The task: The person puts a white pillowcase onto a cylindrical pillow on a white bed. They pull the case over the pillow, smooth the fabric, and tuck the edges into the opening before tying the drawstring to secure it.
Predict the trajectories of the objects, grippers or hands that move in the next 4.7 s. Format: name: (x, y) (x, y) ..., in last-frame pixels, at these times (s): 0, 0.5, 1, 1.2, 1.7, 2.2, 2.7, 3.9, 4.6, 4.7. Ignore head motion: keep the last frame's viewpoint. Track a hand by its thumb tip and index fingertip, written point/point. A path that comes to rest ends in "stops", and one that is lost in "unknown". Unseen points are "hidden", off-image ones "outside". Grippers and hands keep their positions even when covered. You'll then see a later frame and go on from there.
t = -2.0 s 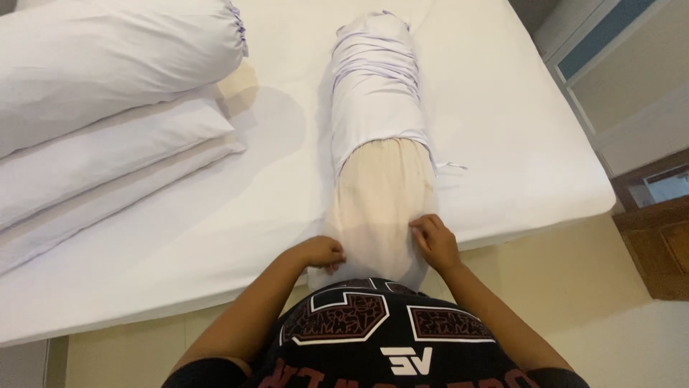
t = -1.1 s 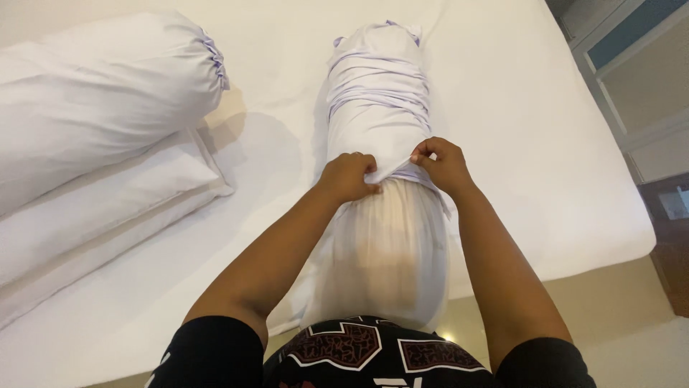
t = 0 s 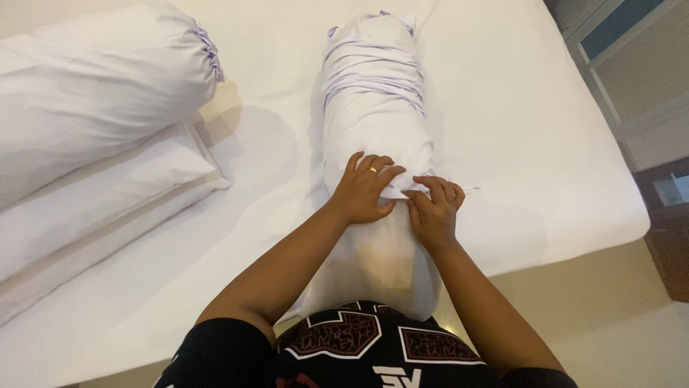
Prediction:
cream cylindrical pillow: (379, 253) (381, 253) (377, 266) (378, 266) (382, 272) (371, 276) (371, 279) (365, 276) (367, 307) (368, 308)
white drawstring pillowcase: (376, 106) (375, 118) (365, 132) (362, 133) (371, 139) (353, 141) (357, 146) (353, 134) (364, 168) (364, 171)
left hand: (389, 204)/(399, 168) (356, 200)/(372, 182) (353, 227)/(371, 201) (349, 230)/(367, 201) (340, 253)/(363, 227) (354, 224)/(356, 206) (345, 185)/(345, 186) (334, 246)/(328, 249) (330, 179)/(328, 175) (331, 181)/(330, 181)
right hand: (409, 196)/(406, 195) (407, 210)/(408, 210) (397, 218)/(393, 200) (420, 207)/(406, 184) (433, 275)/(415, 266) (397, 193)/(394, 173) (397, 183)/(391, 180) (394, 247)/(394, 251) (399, 175)/(400, 164) (402, 177)/(403, 173)

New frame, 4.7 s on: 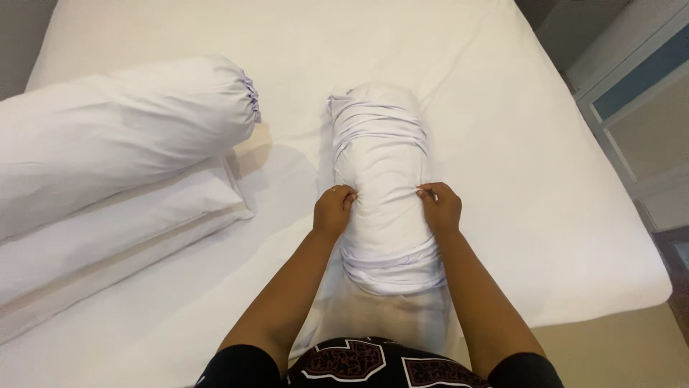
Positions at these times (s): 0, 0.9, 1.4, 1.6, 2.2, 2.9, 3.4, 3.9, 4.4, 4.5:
cream cylindrical pillow: (390, 315) (396, 296) (395, 300) (395, 314) (391, 315) (397, 283) (400, 306) (398, 320) (414, 322) (416, 322)
white drawstring pillowcase: (384, 190) (412, 153) (404, 181) (403, 190) (402, 196) (409, 154) (409, 183) (407, 195) (413, 208) (414, 208)
left hand: (355, 197)/(354, 198) (363, 262)/(364, 265) (362, 246)/(363, 248) (357, 209)/(357, 200) (380, 192)/(379, 187) (373, 213)/(372, 213) (370, 216)/(369, 215) (356, 210)/(358, 213) (359, 257)/(358, 260) (359, 253)/(359, 256)
right hand: (420, 195)/(420, 192) (441, 267)/(441, 266) (440, 246)/(438, 248) (443, 208)/(444, 199) (426, 198)/(424, 190) (427, 217)/(429, 223) (445, 216)/(444, 214) (452, 218)/(448, 214) (477, 259)/(473, 257) (478, 255)/(474, 254)

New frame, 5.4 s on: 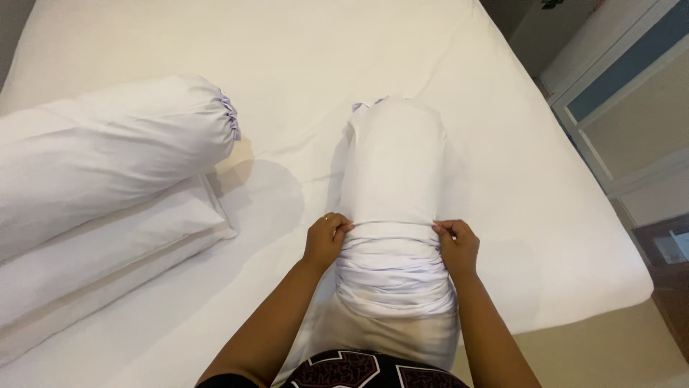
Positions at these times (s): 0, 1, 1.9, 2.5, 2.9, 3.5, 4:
cream cylindrical pillow: (392, 334) (389, 303) (366, 244) (334, 273) (332, 261) (313, 307) (313, 307)
white drawstring pillowcase: (394, 208) (386, 181) (369, 86) (327, 133) (321, 137) (315, 150) (310, 152)
left hand: (352, 224)/(349, 227) (355, 315)/(331, 276) (320, 252)/(313, 220) (354, 341)/(309, 290) (346, 338)/(310, 302) (284, 294)/(285, 287) (311, 235)/(311, 224)
right hand: (435, 227)/(437, 227) (458, 278)/(464, 260) (447, 217)/(453, 191) (370, 331)/(396, 278) (367, 341)/(379, 289) (389, 284)/(390, 281) (363, 221)/(361, 220)

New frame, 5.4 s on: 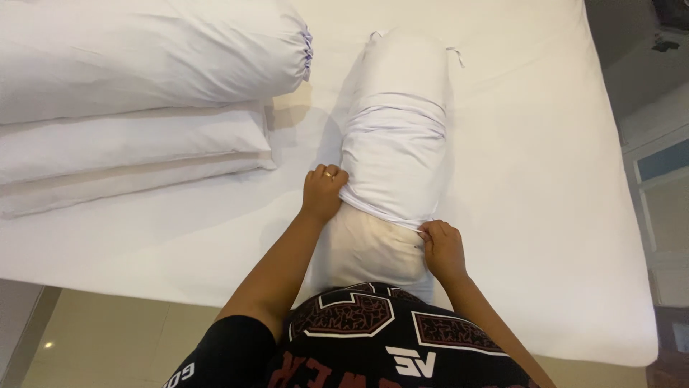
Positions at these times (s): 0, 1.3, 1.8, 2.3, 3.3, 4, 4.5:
cream cylindrical pillow: (379, 248) (392, 234) (401, 238) (395, 255) (393, 261) (395, 291) (388, 251)
white drawstring pillowcase: (397, 129) (390, 125) (392, 130) (389, 127) (397, 135) (407, 174) (404, 141)
left hand: (342, 183)/(343, 184) (334, 202)/(343, 169) (343, 223)/(345, 191) (381, 226)/(389, 226) (356, 184)/(353, 184) (342, 269)/(339, 269) (343, 228)/(329, 220)
right hand: (422, 234)/(422, 236) (356, 247)/(347, 225) (372, 257)/(357, 237) (412, 215)/(414, 201) (432, 205)/(431, 207) (434, 290)/(434, 292) (429, 235)/(444, 217)

